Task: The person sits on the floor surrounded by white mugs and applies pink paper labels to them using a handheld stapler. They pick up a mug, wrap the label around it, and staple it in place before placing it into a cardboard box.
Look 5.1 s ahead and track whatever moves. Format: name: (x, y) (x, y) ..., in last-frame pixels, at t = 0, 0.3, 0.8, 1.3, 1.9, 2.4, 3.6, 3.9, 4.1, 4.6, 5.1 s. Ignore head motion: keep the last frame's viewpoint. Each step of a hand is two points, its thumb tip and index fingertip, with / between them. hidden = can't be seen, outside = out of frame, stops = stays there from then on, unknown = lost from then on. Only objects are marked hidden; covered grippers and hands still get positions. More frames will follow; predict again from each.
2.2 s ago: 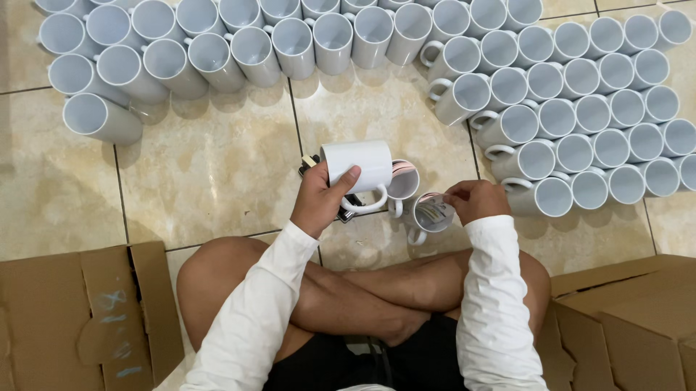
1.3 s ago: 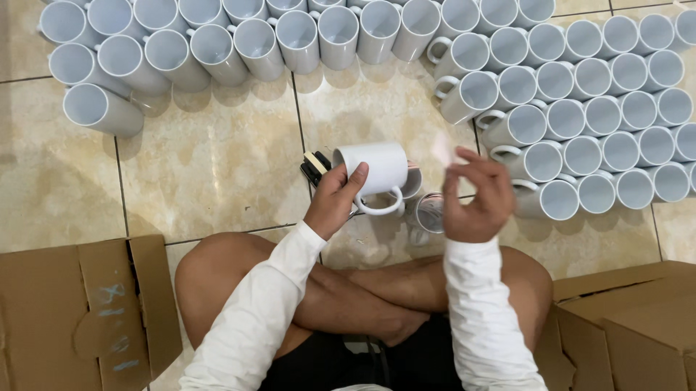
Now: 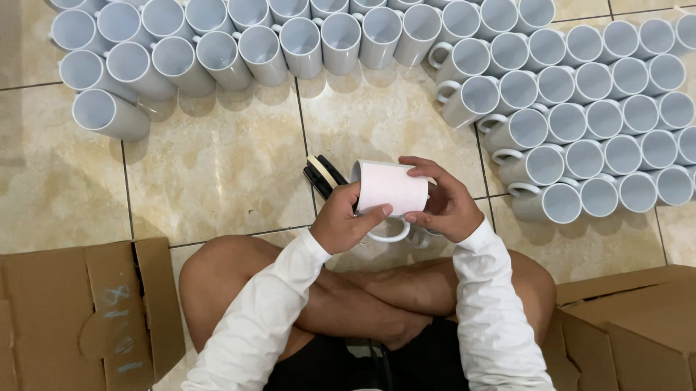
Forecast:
white ceramic mug: (389, 189) (393, 190) (394, 192) (395, 193) (395, 193) (396, 194) (388, 191) (351, 160) (346, 158) (345, 162) (348, 165)
pink paper label: (393, 190) (396, 191) (399, 192) (400, 194) (400, 194) (401, 195) (394, 191) (354, 159) (349, 157) (351, 160) (354, 163)
left hand: (390, 206)/(391, 200) (387, 209)/(380, 204) (388, 225)/(373, 146) (391, 226)/(385, 159) (390, 221)/(386, 167) (388, 226)/(384, 168) (383, 218)/(373, 163) (350, 189)/(323, 138) (349, 187)/(319, 138) (348, 188)/(322, 139) (350, 194)/(325, 143)
right hand: (406, 218)/(411, 174) (406, 221)/(415, 178) (412, 223)/(423, 181) (411, 223)/(421, 181) (409, 224)/(420, 180) (411, 226)/(422, 181) (428, 238)/(431, 155) (366, 204)/(365, 191) (351, 210)/(352, 201) (354, 210)/(354, 213) (364, 216)/(374, 207)

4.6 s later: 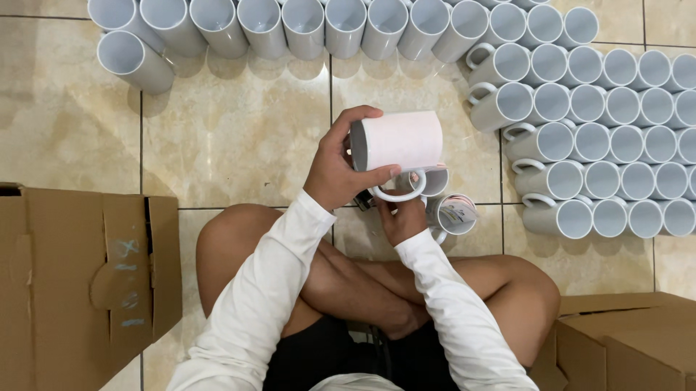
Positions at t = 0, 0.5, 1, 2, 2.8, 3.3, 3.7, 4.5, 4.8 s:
white ceramic mug: (396, 142) (399, 146) (409, 152) (426, 190) (429, 186) (424, 160) (407, 142) stops
pink paper label: (402, 141) (405, 145) (416, 153) (437, 198) (442, 189) (430, 162) (410, 145) stops
left hand: (395, 169)/(375, 116) (397, 176)/(379, 120) (406, 182)/(392, 126) (421, 214)/(441, 188) (425, 214)/(442, 180) (419, 194)/(413, 141) (400, 176)/(377, 122) stops
right hand: (378, 196)/(377, 199) (383, 203)/(395, 196) (411, 225)/(406, 215) (441, 186)/(457, 152) (444, 207)/(466, 145) (426, 184)/(424, 175) (372, 187)/(375, 179) (381, 201)/(396, 185) (384, 220)/(389, 213)

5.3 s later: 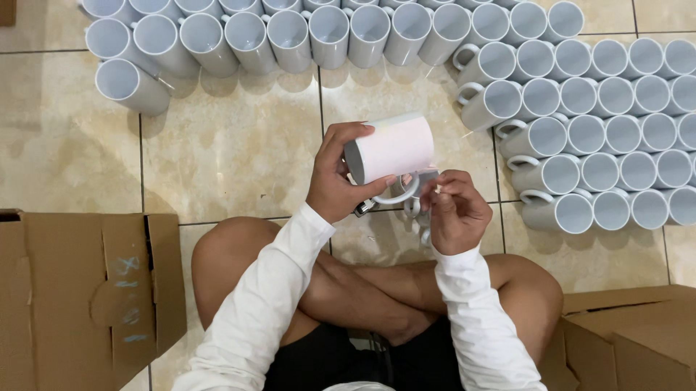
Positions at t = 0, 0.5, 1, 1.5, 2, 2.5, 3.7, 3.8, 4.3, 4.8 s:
white ceramic mug: (389, 150) (403, 157) (400, 161) (399, 165) (392, 170) (409, 206) outside outside outside outside
pink paper label: (396, 151) (410, 158) (409, 163) (405, 163) (401, 168) (423, 207) hidden hidden hidden hidden
left hand: (392, 181)/(368, 133) (408, 189)/(386, 141) (409, 193)/(392, 145) (403, 181)/(384, 136) (404, 186)/(385, 146) (415, 225)/(418, 173) outside outside outside outside
right hand: (442, 193)/(442, 192) (413, 190)/(451, 169) (406, 184)/(440, 175) (425, 176)/(439, 170) (405, 188)/(433, 178) (456, 221)/(465, 197) outside outside outside outside

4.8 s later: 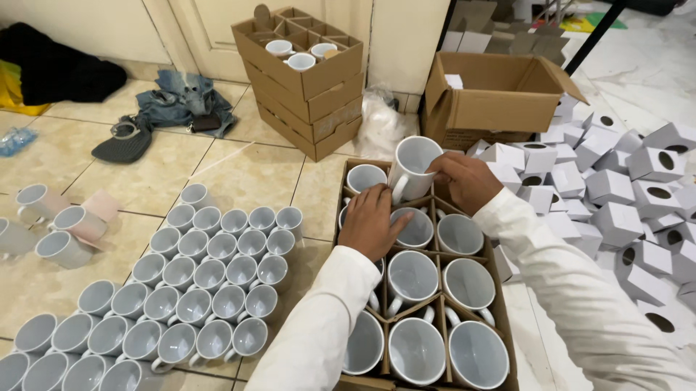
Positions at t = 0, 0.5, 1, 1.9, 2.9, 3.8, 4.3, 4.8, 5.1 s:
white ceramic mug: (414, 168) (414, 167) (411, 177) (401, 186) hidden hidden hidden hidden hidden
white ceramic mug: (128, 379) (128, 379) (128, 379) (128, 379) (128, 379) outside outside outside outside
left hand: (411, 215)/(390, 192) (404, 221)/(388, 204) (393, 219)/(386, 209) (394, 217)/(385, 194) outside outside outside outside outside
right hand: (431, 172)/(430, 172) (431, 162)/(428, 163) (424, 181)/(423, 176) (397, 212)/(384, 186) outside outside outside outside outside

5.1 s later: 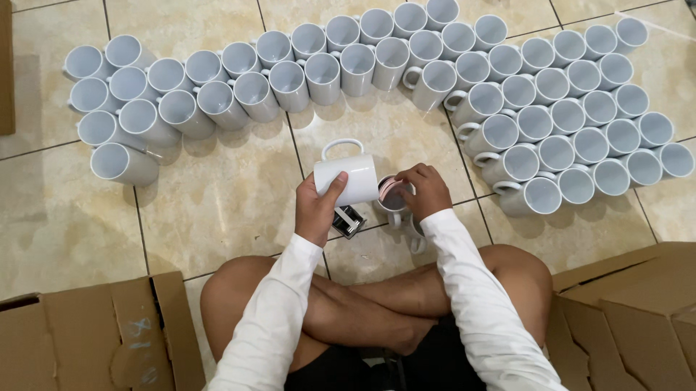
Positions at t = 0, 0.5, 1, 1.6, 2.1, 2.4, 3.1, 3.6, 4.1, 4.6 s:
white ceramic mug: (346, 180) (354, 184) (358, 182) (374, 186) (383, 192) (389, 195) (391, 201) stops
pink paper label: (389, 187) (394, 184) (417, 169) (376, 181) (385, 193) (392, 196) (393, 203) stops
left hand: (344, 173)/(342, 172) (355, 180)/(351, 178) (357, 181)/(359, 180) (364, 185)/(376, 186) (370, 195)/(382, 192) (379, 204)/(376, 200) (385, 221)/(377, 178) (384, 231)/(372, 181) stops
right hand: (400, 192)/(399, 181) (407, 183)/(404, 178) (439, 165)/(447, 163) (370, 208)/(364, 202) (394, 211)/(401, 182) (397, 223)/(410, 192) (398, 228)/(408, 190) stops

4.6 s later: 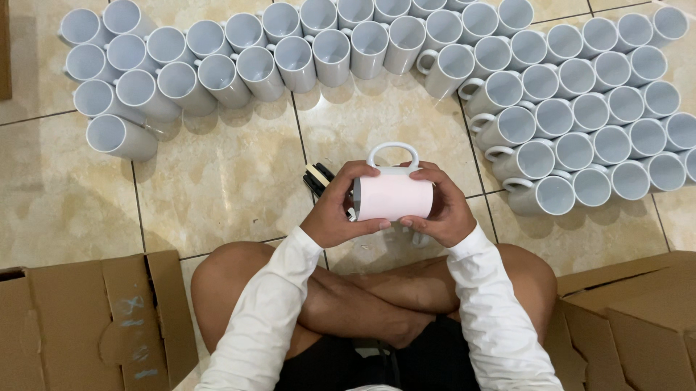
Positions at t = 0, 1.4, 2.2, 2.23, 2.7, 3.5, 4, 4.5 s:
white ceramic mug: (394, 197) (392, 197) (392, 197) (392, 197) (391, 196) (291, 195) stops
pink paper label: (396, 199) (398, 198) (400, 197) (400, 197) (398, 197) (292, 196) stops
left hand: (384, 225)/(372, 176) (388, 225)/(378, 173) (388, 225)/(378, 171) (388, 225)/(378, 171) (385, 223)/(374, 175) (297, 227)/(258, 188) stops
right hand: (399, 222)/(411, 179) (401, 224)/(415, 176) (400, 224)/(414, 175) (400, 224)/(414, 175) (400, 227)/(412, 164) (356, 213)/(359, 202) stops

